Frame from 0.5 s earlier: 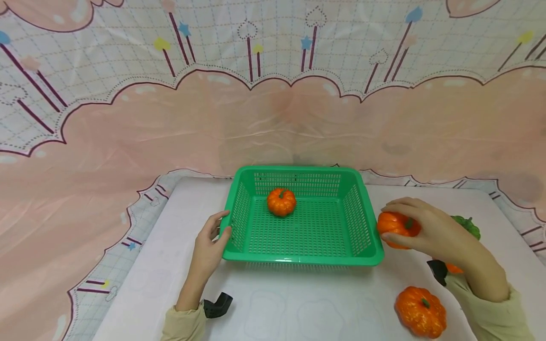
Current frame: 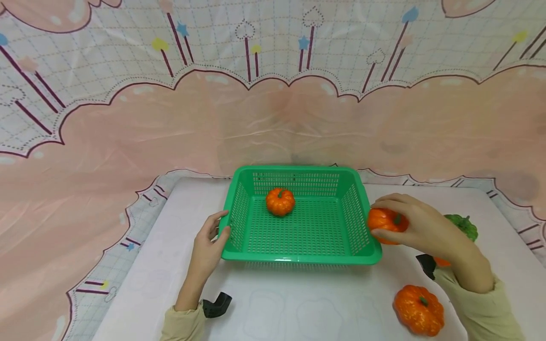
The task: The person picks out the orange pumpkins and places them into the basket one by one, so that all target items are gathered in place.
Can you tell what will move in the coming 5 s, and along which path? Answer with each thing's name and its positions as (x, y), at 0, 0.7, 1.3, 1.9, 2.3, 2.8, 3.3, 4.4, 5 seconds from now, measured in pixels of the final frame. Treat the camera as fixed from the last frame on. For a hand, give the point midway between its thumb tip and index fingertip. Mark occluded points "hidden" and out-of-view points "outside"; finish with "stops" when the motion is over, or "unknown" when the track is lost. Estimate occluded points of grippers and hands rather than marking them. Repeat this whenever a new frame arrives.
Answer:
orange pumpkin: (388, 224) (373, 219) (360, 216) (347, 213) (340, 212) (333, 209) (328, 206) (315, 199) (314, 198)
right hand: (367, 220) (351, 215) (339, 213) (328, 211) (321, 210) (314, 207) (309, 203) (297, 198) (295, 196)

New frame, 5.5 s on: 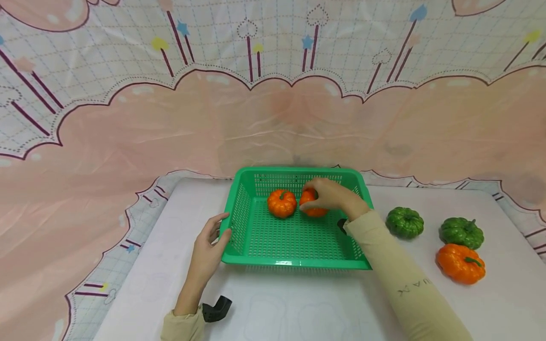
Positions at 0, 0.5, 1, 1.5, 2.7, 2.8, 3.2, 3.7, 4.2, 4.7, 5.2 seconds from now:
right hand: (296, 200) (295, 202) (294, 203) (293, 203) (299, 199) (301, 198) (309, 198) (313, 199) (320, 200) (329, 204) (338, 211)

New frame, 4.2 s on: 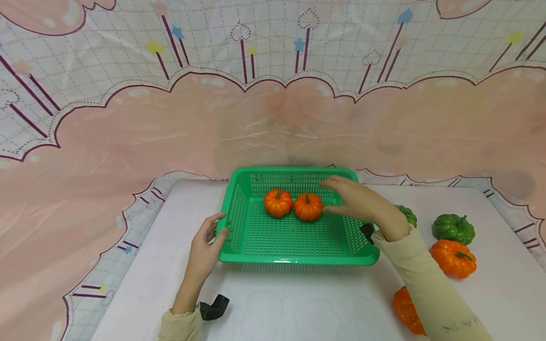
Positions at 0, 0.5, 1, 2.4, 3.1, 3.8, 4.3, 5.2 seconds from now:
right hand: (315, 198) (324, 203) (332, 210) (355, 226) (364, 236) (374, 246) (377, 256) (380, 272)

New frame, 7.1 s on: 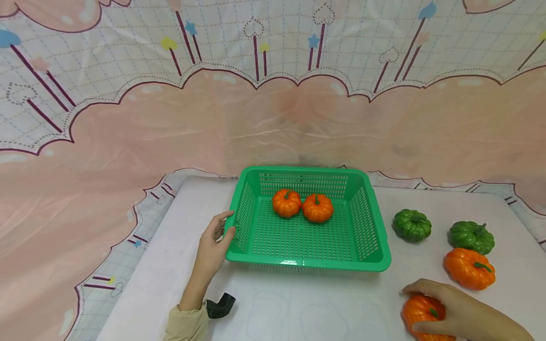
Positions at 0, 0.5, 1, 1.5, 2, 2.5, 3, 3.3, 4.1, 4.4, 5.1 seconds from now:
orange pumpkin: hidden hidden hidden (421, 311) (413, 301) (409, 297) (410, 293) (404, 288) (384, 280) (376, 274) (350, 263)

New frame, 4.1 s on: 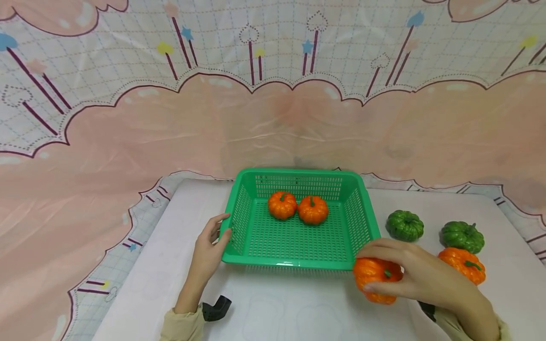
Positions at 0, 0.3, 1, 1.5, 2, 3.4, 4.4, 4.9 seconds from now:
orange pumpkin: (378, 278) (369, 273) (344, 263) (332, 255) (320, 245) (301, 229) (290, 227) (287, 227)
right hand: (353, 273) (346, 269) (322, 260) (310, 254) (299, 246) (279, 228) (269, 226) (265, 227)

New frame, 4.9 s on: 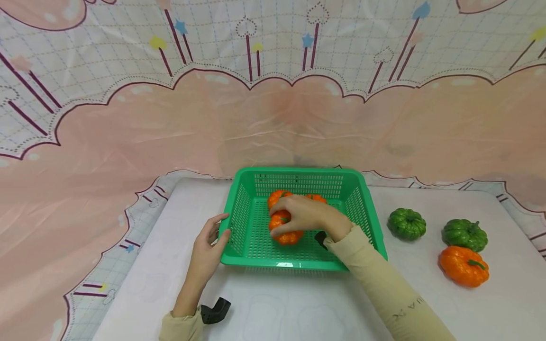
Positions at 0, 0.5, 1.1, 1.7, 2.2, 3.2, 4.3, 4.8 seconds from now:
right hand: (265, 228) (264, 231) (267, 236) (267, 238) (265, 239) (264, 235) (274, 228) (283, 226)

